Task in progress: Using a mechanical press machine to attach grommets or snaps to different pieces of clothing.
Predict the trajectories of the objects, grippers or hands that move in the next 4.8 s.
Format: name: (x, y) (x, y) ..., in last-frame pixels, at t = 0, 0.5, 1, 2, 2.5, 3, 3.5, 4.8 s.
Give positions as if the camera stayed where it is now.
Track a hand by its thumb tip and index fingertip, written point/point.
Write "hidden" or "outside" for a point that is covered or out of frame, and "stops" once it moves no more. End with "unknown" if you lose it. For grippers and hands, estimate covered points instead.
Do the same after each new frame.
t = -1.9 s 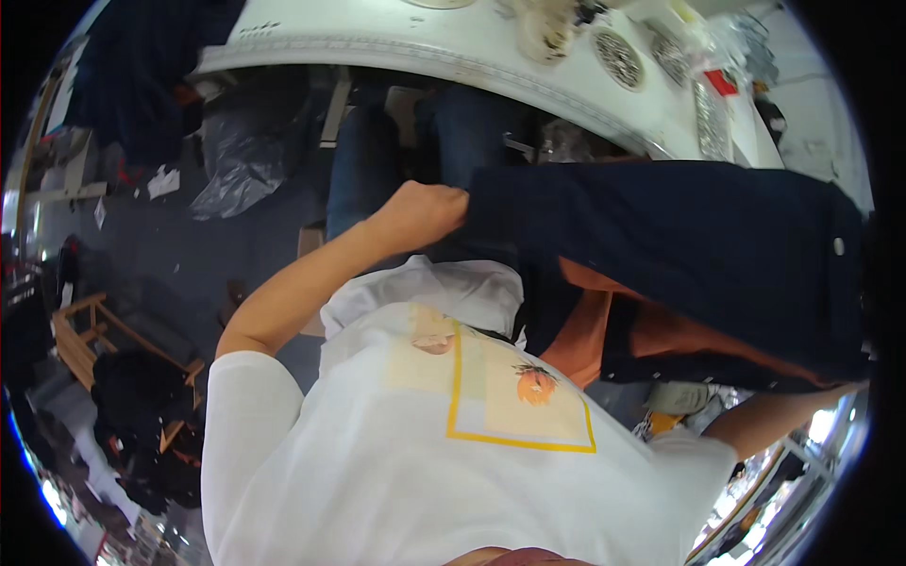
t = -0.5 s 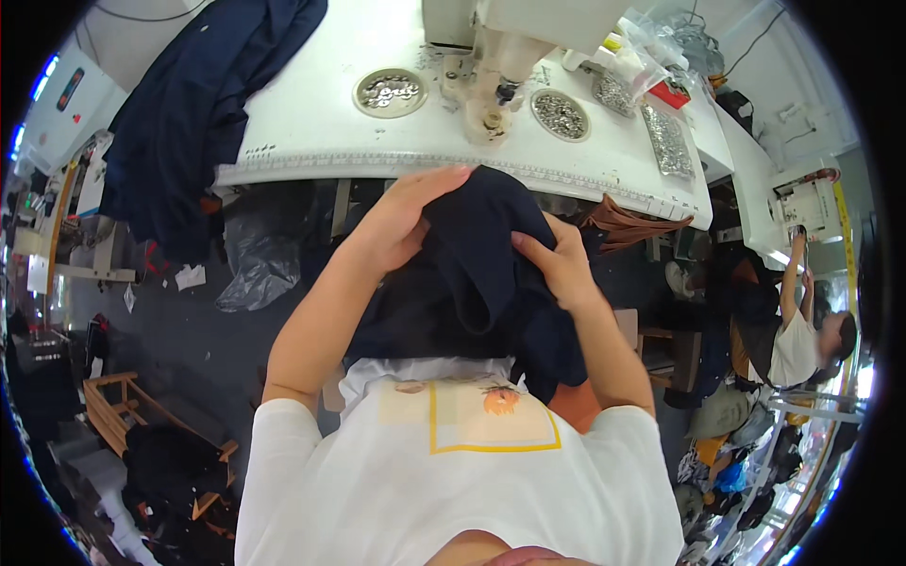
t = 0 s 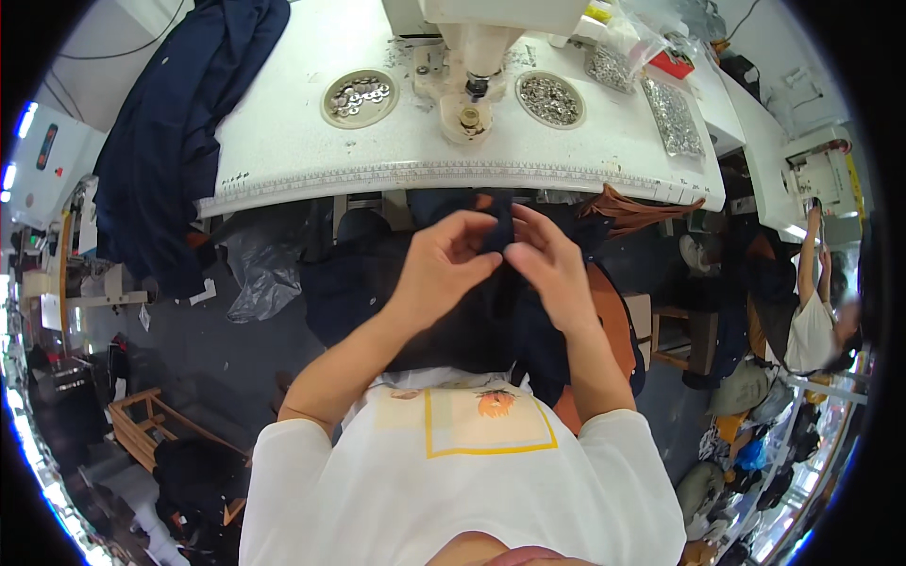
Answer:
navy jacket with orange lining: (453, 304) (443, 292) (456, 301) (467, 279) (476, 273) (467, 270) (464, 276) (448, 284)
small silver snap socket: hidden hidden hidden hidden hidden (526, 111) (475, 111) (481, 107)
left hand: (495, 258)/(493, 223) (519, 311)/(528, 284) (473, 266)/(465, 221) (445, 202)/(446, 198) (445, 210)/(443, 212) (441, 211)/(439, 212) (449, 220)/(444, 220) (428, 227)/(424, 227)
right hand: (509, 245)/(511, 206) (535, 235)/(506, 225) (551, 231)/(518, 217) (583, 237)/(598, 248) (561, 106)/(556, 105) (530, 104)/(528, 104) (487, 106)/(480, 108) (491, 115)/(486, 107)

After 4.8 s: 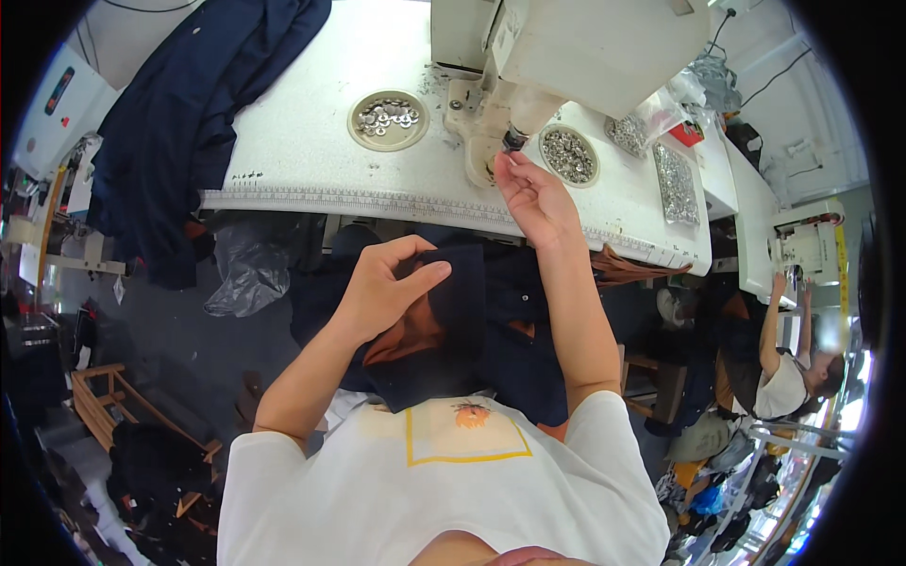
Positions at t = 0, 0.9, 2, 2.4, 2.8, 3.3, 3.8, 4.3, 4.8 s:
navy jacket with orange lining: (456, 325) (450, 335) (422, 323) (411, 319) (434, 317) (452, 318) (455, 313) (459, 311) (473, 308)
silver snap cap: hidden hidden hidden (389, 125) (494, 186) (493, 165) (499, 163) (495, 164) (491, 169)
left hand: (445, 269)/(440, 267) (444, 274)/(438, 275) (414, 264)/(411, 266) (401, 260)/(400, 260) (416, 258)/(411, 259) (434, 259)/(431, 260) (437, 254)/(435, 255) (442, 250)/(439, 249) (454, 245)/(447, 245)
right hand: (514, 163)/(510, 153) (513, 159)/(514, 147) (417, 139)/(413, 129) (388, 126)/(392, 123) (492, 190)/(493, 185) (493, 165)/(508, 166) (505, 164)/(513, 160) (501, 166)/(508, 163) (530, 176)/(528, 169)

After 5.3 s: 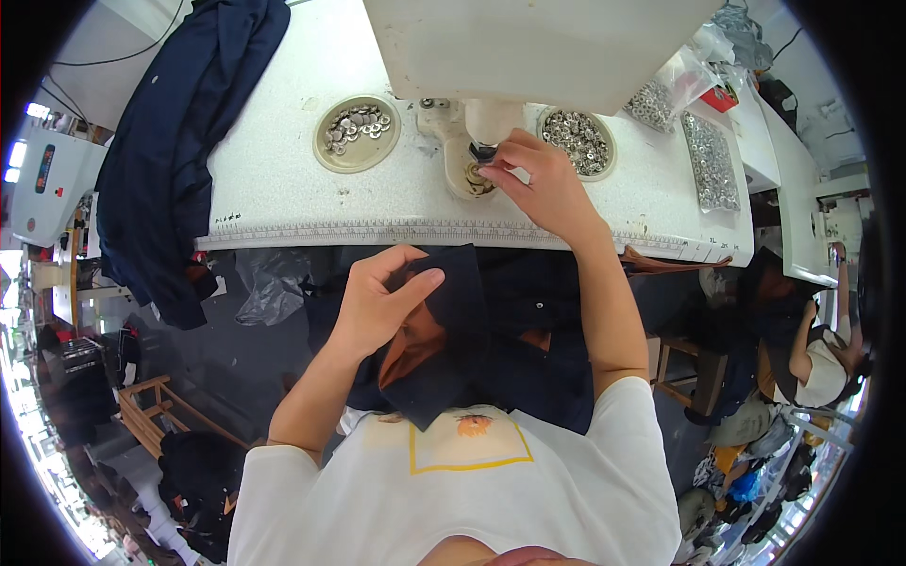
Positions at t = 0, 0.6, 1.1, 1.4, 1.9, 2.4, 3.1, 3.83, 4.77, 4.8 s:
navy jacket with orange lining: (460, 340) (450, 337) (440, 343) (438, 343) (444, 338) (457, 329) (457, 320) stops
left hand: (437, 276)/(431, 274) (433, 274)/(427, 270) (423, 278)/(419, 276) (421, 279)/(417, 275) (451, 234)/(447, 238) (470, 203)/(470, 202) (471, 168)/(467, 163) stops
right hand: (489, 168)/(496, 161) (483, 171)/(492, 162) (485, 168)/(500, 171) (488, 167)/(503, 171) (539, 189)/(535, 169) (485, 200)/(482, 201) (486, 172)/(498, 182) stops

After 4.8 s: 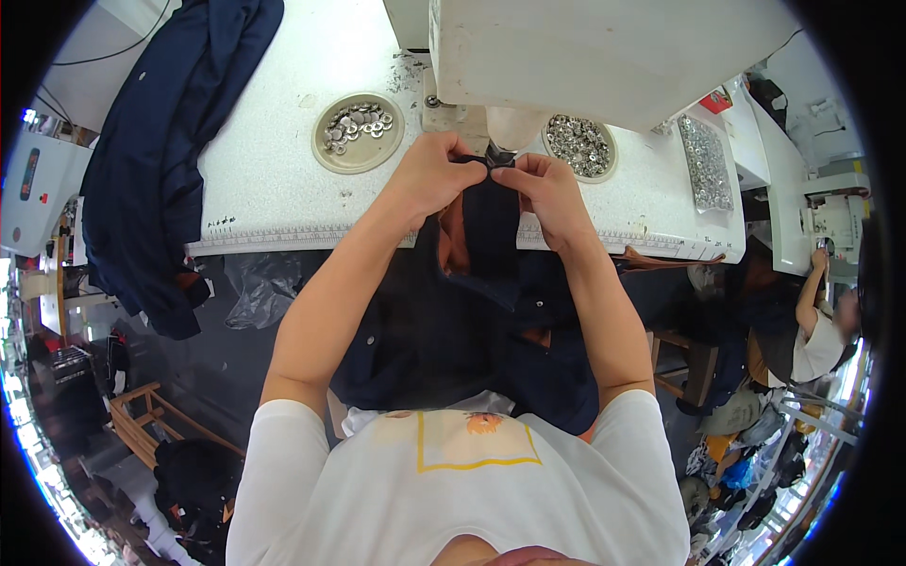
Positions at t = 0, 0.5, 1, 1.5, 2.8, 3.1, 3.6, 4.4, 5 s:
navy jacket with orange lining: (460, 323) (461, 329) (459, 330) (487, 343) (697, 438) (745, 430) (724, 497) (561, 342) (599, 319)
navy jacket with orange lining: (156, 146) (156, 146) (156, 146) (156, 146) (156, 146) (156, 146) (156, 146) (156, 146) (145, 205)
left hand: (483, 167)/(475, 163) (461, 166)/(460, 161) (464, 170)/(462, 165) (405, 236)/(417, 229) (480, 402)/(512, 340) (537, 379)/(567, 330) (511, 362)/(529, 328) outside (142, 457)/(142, 447)
right hand: (495, 172)/(505, 181) (494, 169)/(501, 181) (504, 173)/(502, 174) (620, 324)/(631, 295) (754, 509)/(790, 499) unknown

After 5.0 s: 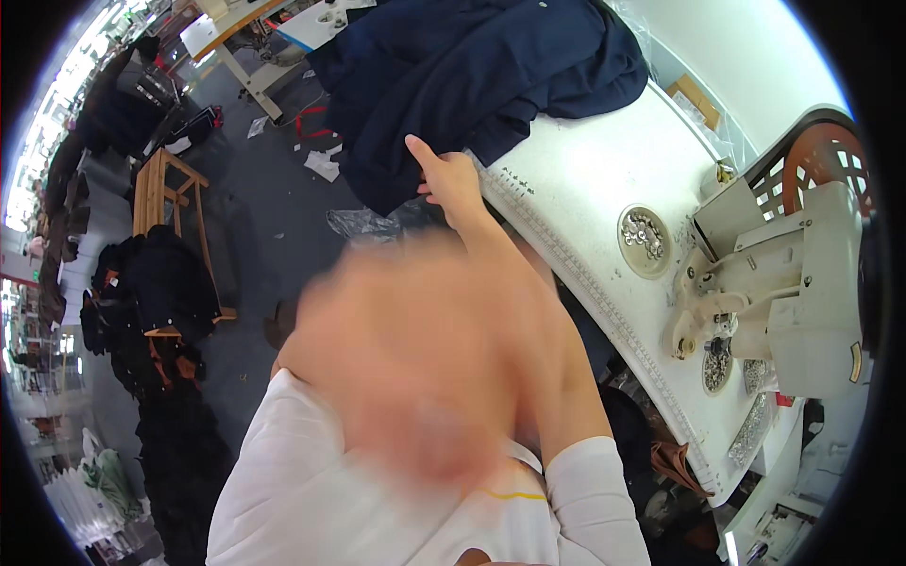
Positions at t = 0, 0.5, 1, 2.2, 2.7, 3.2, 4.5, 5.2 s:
navy jacket with orange lining: (460, 85) (513, 70) (537, 122) (617, 470) (725, 390) (746, 513) (611, 489) (673, 479)
left hand: (507, 333)/(490, 315) (532, 237)/(519, 227) (538, 74)/(573, 49) unknown
right hand: (425, 153)/(439, 168) (594, 113)/(557, 122) (547, 192)/(558, 164) (617, 492)/(727, 446) (733, 449)/(758, 437) unknown

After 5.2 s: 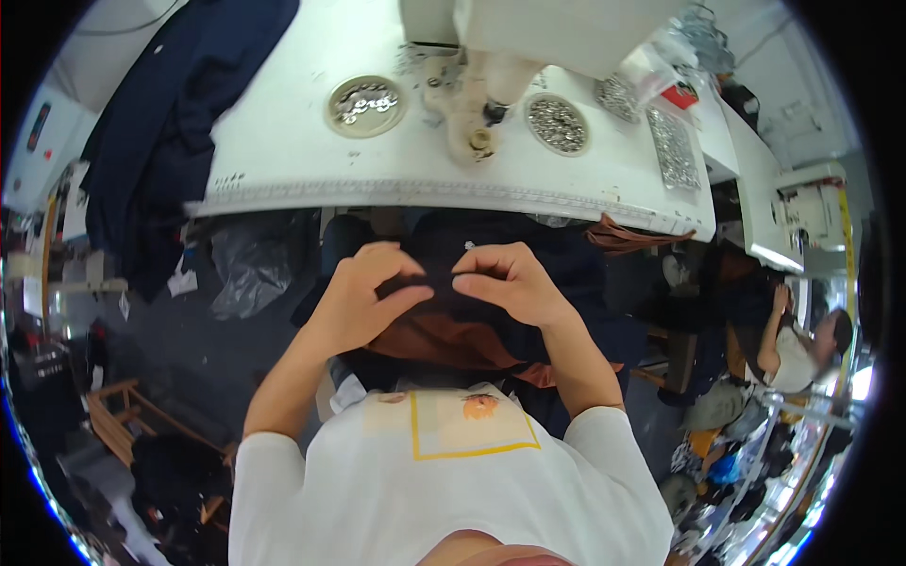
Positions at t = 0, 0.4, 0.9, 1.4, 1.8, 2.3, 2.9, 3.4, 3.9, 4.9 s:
navy jacket with orange lining: (460, 311) (475, 305) (468, 298) (467, 299) (462, 301) (456, 303) (455, 310) (449, 310) (450, 311) (426, 316)
small silver snap socket: hidden hidden (558, 131) (564, 120) (494, 133) (491, 129) (494, 129) (493, 125) hidden hidden
left hand: (423, 297)/(427, 271) (424, 268)/(425, 265) (419, 268)/(420, 265) (420, 269)/(421, 264) (422, 272)/(421, 267) (421, 274)/(419, 267) (420, 279)/(417, 271) (415, 276)/(414, 268) (416, 269)/(416, 262) (407, 273)/(405, 264)
right hand: (459, 284)/(457, 281) (561, 153)/(562, 148) (562, 135)/(560, 132) (563, 129)/(563, 124) (502, 128)/(495, 130) (506, 132)/(494, 129) (510, 137)/(503, 130) (508, 136)/(502, 126) (486, 123)/(488, 137) (454, 142)/(453, 147)

